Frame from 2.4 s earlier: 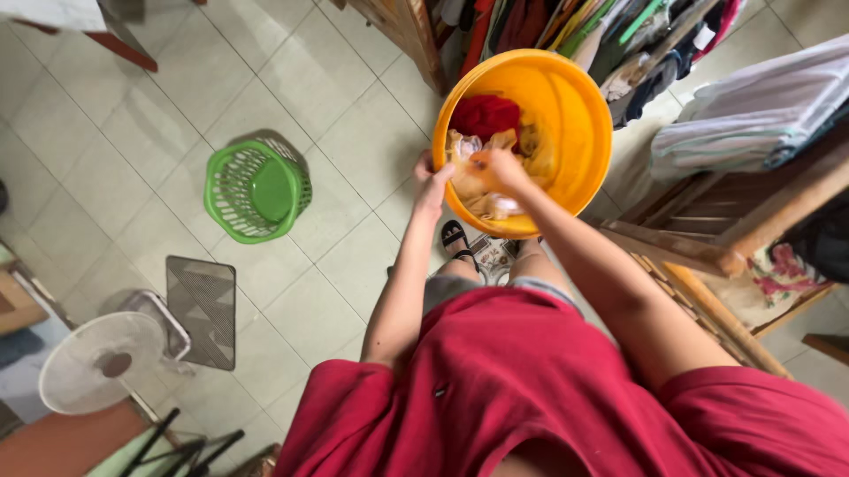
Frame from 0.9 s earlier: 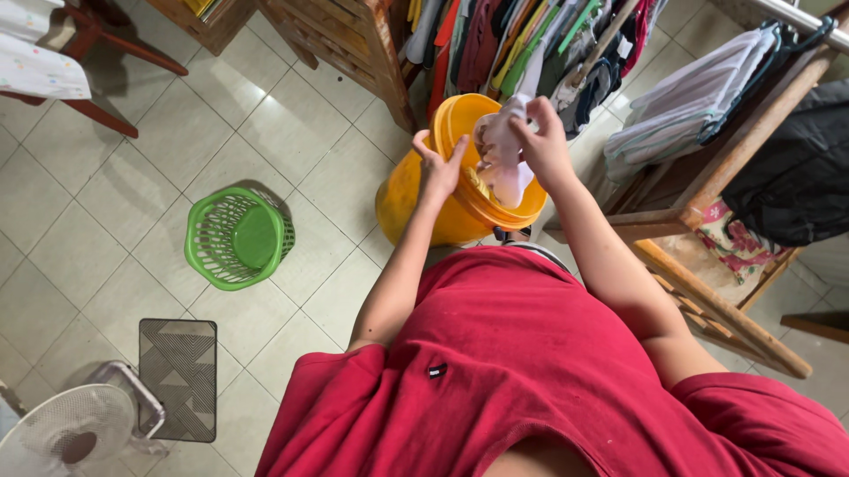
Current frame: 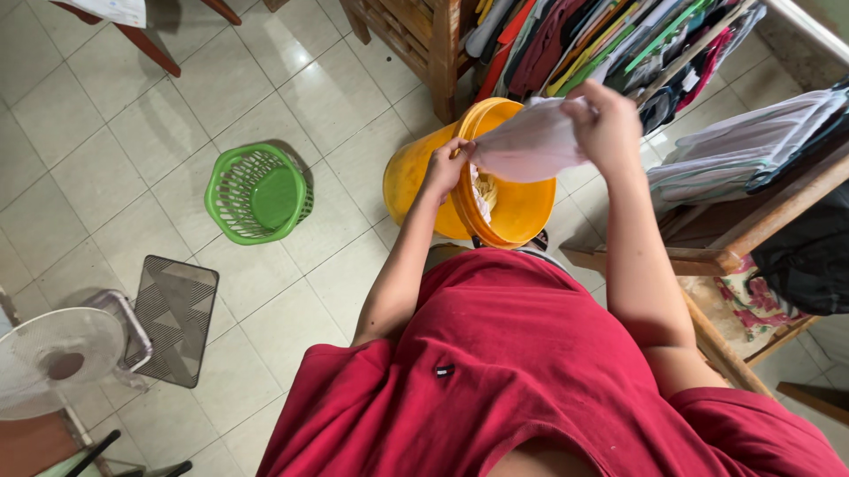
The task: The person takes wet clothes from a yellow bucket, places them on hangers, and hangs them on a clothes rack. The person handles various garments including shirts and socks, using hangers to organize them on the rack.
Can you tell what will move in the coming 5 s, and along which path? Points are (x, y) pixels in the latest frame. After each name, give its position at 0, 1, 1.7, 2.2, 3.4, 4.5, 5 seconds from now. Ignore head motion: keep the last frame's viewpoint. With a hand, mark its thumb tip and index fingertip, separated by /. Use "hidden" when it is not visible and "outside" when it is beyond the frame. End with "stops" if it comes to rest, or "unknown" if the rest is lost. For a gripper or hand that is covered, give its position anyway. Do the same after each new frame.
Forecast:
yellow plastic bucket: (475, 179) (491, 173) (505, 158) (547, 166) (557, 152) (549, 165) (556, 161)
white garment with brown pattern: (528, 142) (498, 163) (628, 118) outside outside (828, 100) outside
bunch of mixed wet laundry: (483, 196) (488, 202) (507, 175) (533, 173) (542, 158) (540, 167) (546, 166)
left hand: (473, 144)/(474, 152) (459, 134)/(467, 132) (492, 123)/(502, 133) (511, 121)/(516, 135) (511, 124)/(515, 134) (517, 130)/(518, 140) (522, 131)/(521, 140)
right hand: (565, 107)/(571, 100) (521, 203)/(539, 189) (632, 123)/(708, 117) (748, 104)/outside outside (836, 136)/(828, 144) (785, 66)/(806, 67)

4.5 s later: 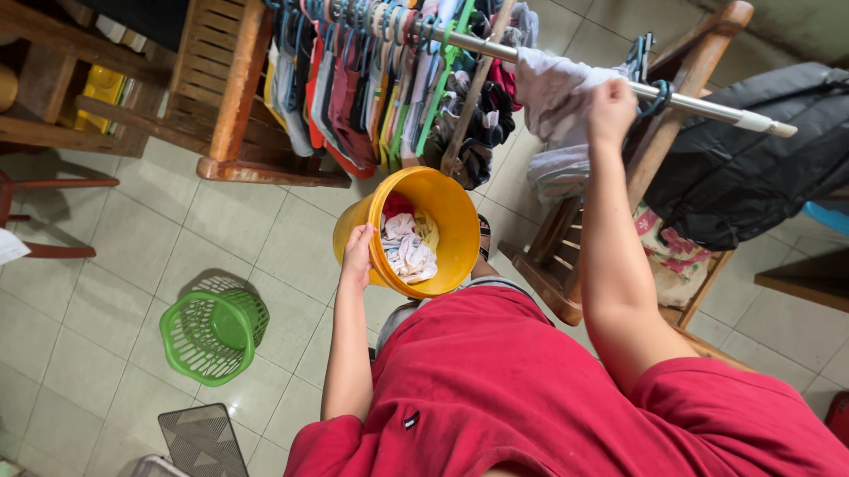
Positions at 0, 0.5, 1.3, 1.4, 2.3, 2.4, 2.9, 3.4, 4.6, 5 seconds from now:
yellow plastic bucket: (414, 233) (417, 226) (410, 225) (409, 227) (407, 228) (408, 224) (386, 236) (388, 244) stops
white garment with brown pattern: (564, 95) (587, 92) (562, 83) (567, 84) (582, 72) (585, 77) (510, 115) stops
bunch of mixed wet laundry: (407, 240) (412, 235) (404, 236) (404, 238) (404, 239) (404, 238) (380, 243) (389, 242) (410, 243) (403, 247)
left hand: (368, 225)/(375, 231) (373, 223)/(378, 229) (366, 226)/(371, 232) (365, 227)/(370, 232) (363, 227)/(370, 228) (358, 225)/(364, 226) (340, 262)/(312, 246) (337, 274)/(309, 250) (345, 275)/(316, 251) (343, 275)/(318, 252)
right hand: (611, 84)/(610, 92) (526, 68)/(541, 61) (606, 84)/(616, 95) (626, 74)/(628, 88) (609, 59)/(628, 38) (592, 59)/(615, 30) (408, 262)/(390, 250) (367, 279)/(336, 268) (356, 252)/(350, 238) (421, 290)/(406, 291)

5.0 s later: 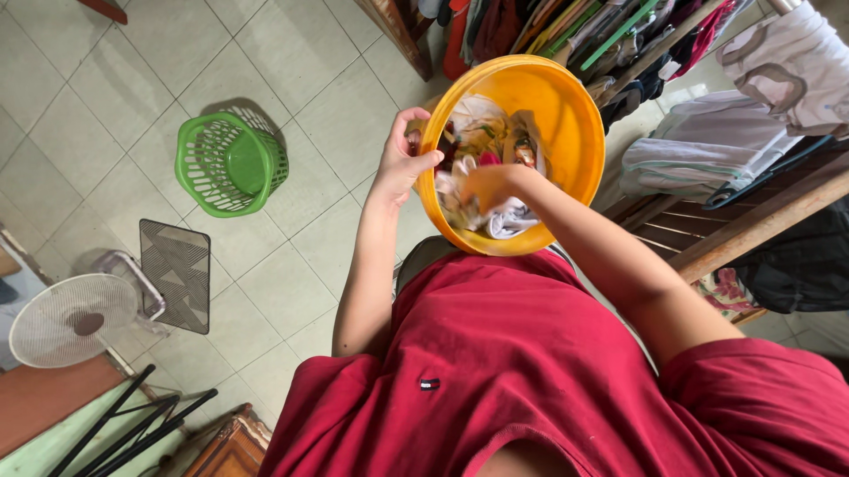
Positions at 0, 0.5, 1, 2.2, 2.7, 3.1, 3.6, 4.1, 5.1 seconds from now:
yellow plastic bucket: (509, 154) (521, 165) (496, 152) (506, 151) (455, 143) (415, 153) (452, 143) (452, 124) (452, 124)
white shirt with black print: hidden hidden (475, 133) (516, 145) (507, 168) (461, 127) (481, 138) (467, 140) (403, 47)
bunch of mixed wet laundry: (488, 162) (492, 191) (481, 186) (489, 204) (451, 140) (439, 179) (458, 148) (456, 124) (456, 124)
left hand: (441, 157)/(426, 117) (456, 167)/(445, 121) (441, 156)/(425, 121) (459, 158)/(441, 135) (438, 153)/(414, 137) (431, 159)/(400, 142) (437, 151)/(417, 129) (445, 124)/(453, 123) (318, 18)/outside
right hand: (482, 213)/(464, 206) (469, 134)/(466, 124) (496, 145)/(482, 137) (477, 174)/(476, 147) (516, 153)/(508, 136) (486, 146)/(492, 135) (491, 151)/(495, 140) (475, 160)/(476, 147) (487, 159)/(490, 126)

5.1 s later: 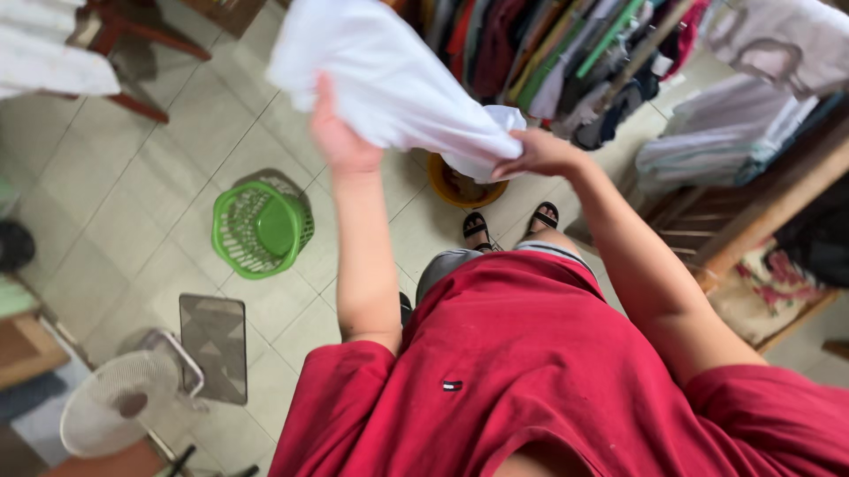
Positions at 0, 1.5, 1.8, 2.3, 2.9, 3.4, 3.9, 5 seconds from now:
white garment with brown pattern: (776, 46) (776, 46) (776, 46) (776, 46) outside (690, 13) (690, 13) hidden
white shirt with black print: (398, 86) (492, 147) (531, 147) (536, 130) (583, 139) (608, 126) (615, 134) (545, 176)
black plastic hanger: hidden hidden hidden hidden (802, 100) (794, 87) (728, 93) (685, 150)
pale blue garment with teal trim: (710, 162) (710, 162) (710, 162) (710, 162) (710, 162) (710, 162) (674, 112) (632, 166)
white garments on blue hangers: (723, 119) (723, 119) (723, 119) (723, 119) (723, 119) (723, 119) (675, 85) (685, 79)
left hand: (320, 74)/(337, 44) (415, 129)/(425, 103) (433, 128)/(455, 123) (512, 140)/(543, 127) (551, 142)/(583, 130) (574, 145)/(613, 134) (578, 145)/(616, 134) (545, 191)/(542, 168)
right hand: (497, 174)/(493, 144) (561, 141)/(574, 109) (616, 140)/(613, 124) (755, 110)/(797, 94) outside (749, 113)/(790, 105) (721, 88)/(725, 91) (671, 144)/(671, 146)

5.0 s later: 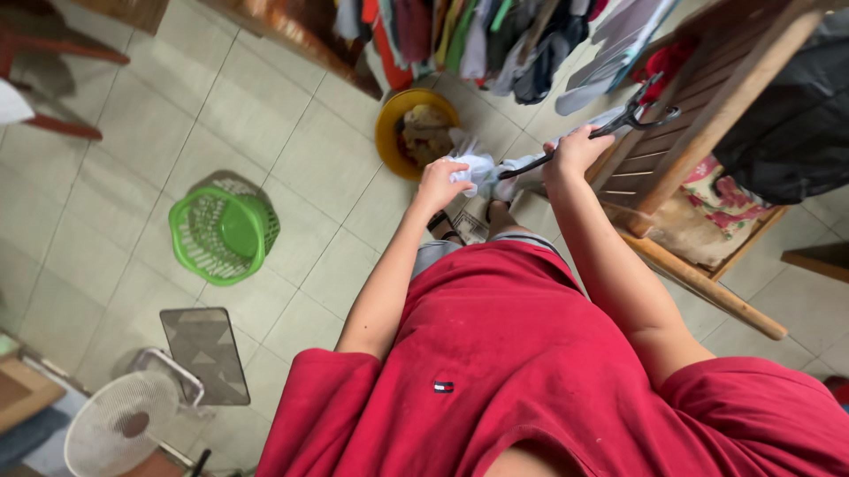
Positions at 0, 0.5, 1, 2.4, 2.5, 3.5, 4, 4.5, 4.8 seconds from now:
white shirt with black print: (470, 172) (405, 189) (221, 208) (330, 217) (319, 217) (363, 198) (360, 201) (373, 196) (355, 195)
black plastic hanger: (597, 133) (456, 167) (511, 187) (480, 198) (475, 201) (429, 208) (441, 217) (499, 185) (510, 183)
pale blue garment with teal trim: (557, 148) (421, 192) (294, 210) (301, 246) (296, 253) (412, 186) (406, 199) (365, 195) (346, 207)
left hand: (471, 188)/(466, 165) (425, 209)/(426, 204) (202, 192)/(205, 187) (311, 147)/(307, 141) (283, 139)/(282, 132) (422, 174)/(422, 158) (419, 179)/(424, 174) (365, 159)/(367, 157) (333, 169)/(335, 152)
right hand: (588, 125)/(589, 127) (453, 162)/(453, 160) (538, 170)/(540, 161) (499, 193)/(495, 195) (496, 198)/(488, 198) (478, 210)/(466, 205) (488, 214)/(481, 213) (504, 187)/(505, 183) (517, 185)/(519, 166)

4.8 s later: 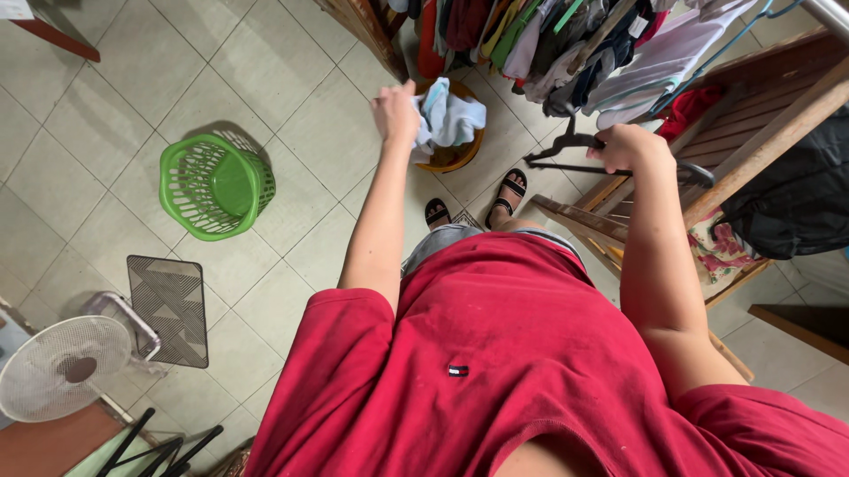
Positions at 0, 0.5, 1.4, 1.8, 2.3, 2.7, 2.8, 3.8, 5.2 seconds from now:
white shirt with black print: (419, 135) (393, 106) (460, 109) (466, 117) (479, 122) (487, 137) (487, 138) (491, 114) (584, 191)
black plastic hanger: (590, 151) (533, 34) (469, 76) (466, 66) (510, 84) (492, 80) (495, 80) (503, 63) (647, 177)
pale blue garment with teal trim: (454, 117) (439, 153) stops
left hand: (406, 101)/(413, 84) (376, 77)/(396, 51) (375, 93)/(396, 61) (386, 100)/(405, 84) (422, 76)/(447, 56) (444, 98)/(454, 83) (446, 97)/(461, 78) (438, 66)/(456, 62) (571, 159)/(585, 142)
right hand: (591, 158)/(593, 142) (526, 64)/(522, 60) (502, 87)/(493, 83) (499, 74)/(492, 63) (539, 91)/(525, 89) (527, 91)/(517, 80) (526, 92)/(518, 78) (576, 111)/(580, 72) (594, 204)/(591, 203)

